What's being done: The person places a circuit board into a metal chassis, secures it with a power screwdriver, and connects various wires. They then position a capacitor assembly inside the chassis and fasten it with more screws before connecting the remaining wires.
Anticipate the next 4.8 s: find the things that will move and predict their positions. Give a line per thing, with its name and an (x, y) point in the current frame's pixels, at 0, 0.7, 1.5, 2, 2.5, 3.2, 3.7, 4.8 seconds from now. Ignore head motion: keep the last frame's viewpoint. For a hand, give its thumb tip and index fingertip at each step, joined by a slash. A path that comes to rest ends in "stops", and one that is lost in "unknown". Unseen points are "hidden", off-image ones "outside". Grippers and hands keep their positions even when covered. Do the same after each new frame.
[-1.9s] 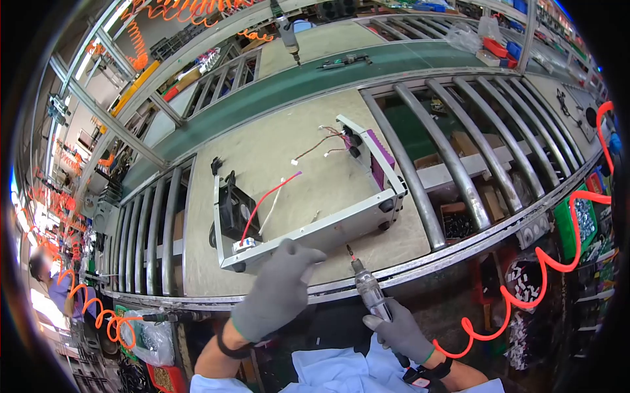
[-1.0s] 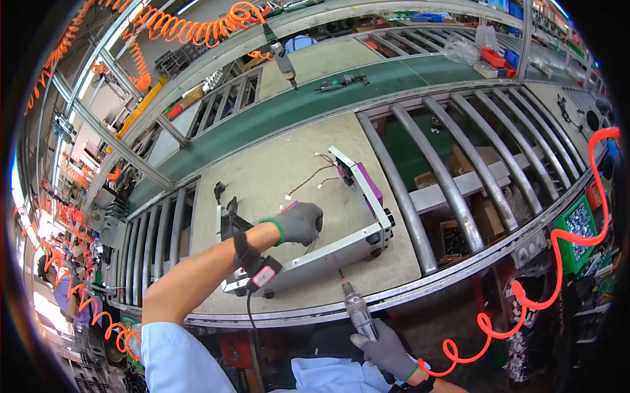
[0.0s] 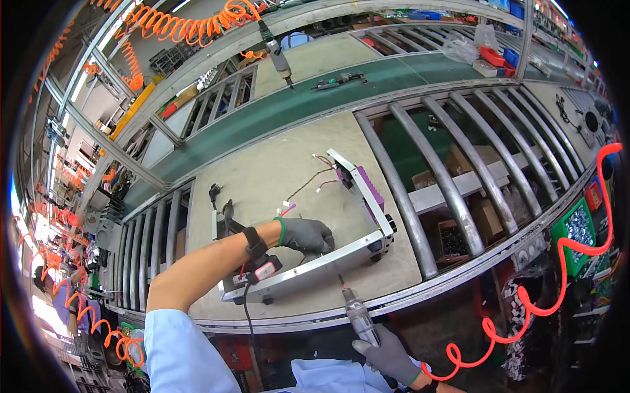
metal chassis with fan and wires: (311, 263) (309, 270) (311, 274) (311, 272) (311, 267) (307, 264) (273, 274) (267, 289)
silver air screwdriver with red hose: (359, 319) (357, 319) (353, 318) (352, 318) (353, 320) (472, 333) (528, 257) (523, 273)
left hand: (329, 252)/(329, 254) (334, 263)/(341, 260) (324, 268)/(325, 266) (324, 266)/(328, 262) (319, 260)/(323, 255) (274, 281)/(263, 277) (270, 304)/(263, 297) (267, 291)/(239, 274)
right hand: (355, 344)/(363, 337) (353, 342)/(359, 337) (352, 340)/(356, 338) (350, 340)/(354, 338) (348, 343)/(355, 341) (475, 341)/(484, 330) (522, 267)/(523, 256) (295, 318)/(291, 306)

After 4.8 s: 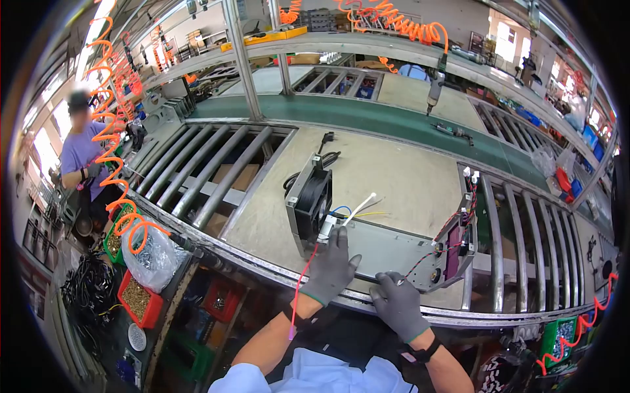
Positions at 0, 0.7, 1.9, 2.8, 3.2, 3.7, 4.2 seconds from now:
metal chassis with fan and wires: (379, 251) (369, 249) (367, 247) (405, 250) (402, 251) (401, 249) (403, 246)
circuit board with blue capacitors: hidden (122, 370) (157, 340) (412, 242) (409, 242) (402, 239) (400, 241)
left hand: (355, 256)/(341, 228) (263, 317)/(257, 310) (163, 347)/(132, 321) (402, 244)/(400, 217) (401, 245)/(399, 217) (399, 241)/(395, 216) (395, 247)/(393, 216)
right hand: (376, 289)/(380, 277) (362, 280)/(360, 267) (397, 289)/(399, 284) (424, 286)/(422, 282) (422, 287)/(421, 281) (421, 285)/(423, 280) (419, 281)/(425, 262)

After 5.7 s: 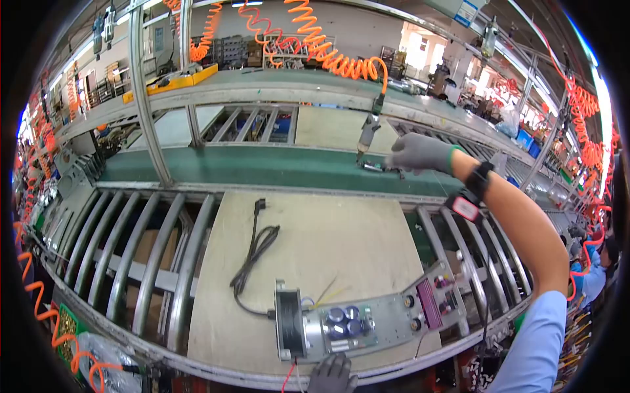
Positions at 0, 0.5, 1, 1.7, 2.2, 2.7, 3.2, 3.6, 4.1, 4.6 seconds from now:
air screwdriver with green collar and orange hose: (370, 131) hidden hidden (399, 320) (413, 342) (424, 354) (429, 357) (427, 358) (422, 357) (411, 352)
small round dish of screws: hidden hidden hidden hidden outside (371, 375) (367, 376) stops

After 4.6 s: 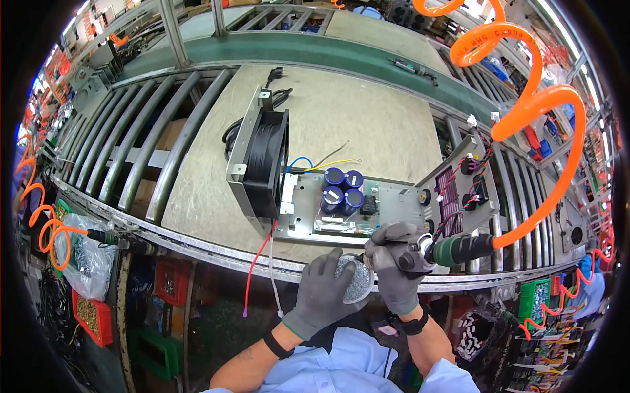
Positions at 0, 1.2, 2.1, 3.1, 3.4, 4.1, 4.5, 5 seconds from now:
air screwdriver with green collar and orange hose: (418, 255) (449, 213) (418, 235) (419, 242) (419, 257) (455, 191) (433, 140) (423, 130)
right hand: (370, 252)/(383, 234) (407, 209)/(420, 193) (359, 231)/(374, 210) (357, 236)/(372, 211) (370, 254)/(388, 231) (412, 183)/(420, 170) (404, 140)/(410, 129) (395, 134)/(405, 130)

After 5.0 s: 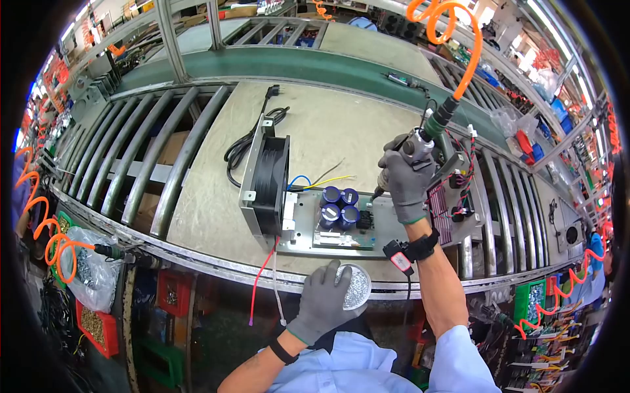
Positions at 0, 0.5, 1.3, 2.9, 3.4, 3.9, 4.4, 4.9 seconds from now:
air screwdriver with green collar and orange hose: (413, 152) (415, 263) (405, 160) hidden (396, 34) stops
small round dish of screws: (351, 287) (351, 288) (350, 287) hidden (333, 285) (184, 346) (104, 374) (110, 369)
right hand: (388, 154)/(396, 151) (369, 261)/(382, 241) (360, 158)/(370, 139) unknown

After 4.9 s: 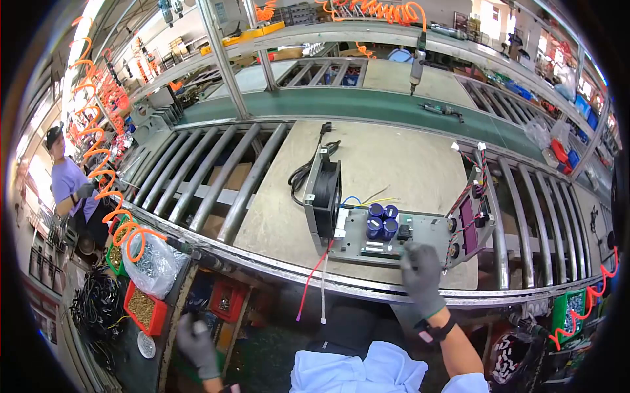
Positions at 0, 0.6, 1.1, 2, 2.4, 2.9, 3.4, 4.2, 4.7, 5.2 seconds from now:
left hand: (197, 326)/(187, 318) (334, 273)/(322, 255) (368, 257)/(365, 241) (358, 232)/(361, 239) (365, 262)/(363, 264) (366, 259)/(372, 265) (366, 256)/(374, 260) (362, 252)/(365, 240) stops
right hand: (403, 257)/(405, 249) (380, 193)/(379, 190) (379, 191)/(377, 191) (374, 194)/(381, 197) (371, 193)/(375, 194) (386, 215)/(389, 212) (369, 263)/(377, 276) (387, 265)/(387, 265) (385, 246)/(383, 241) (384, 249)/(382, 244)

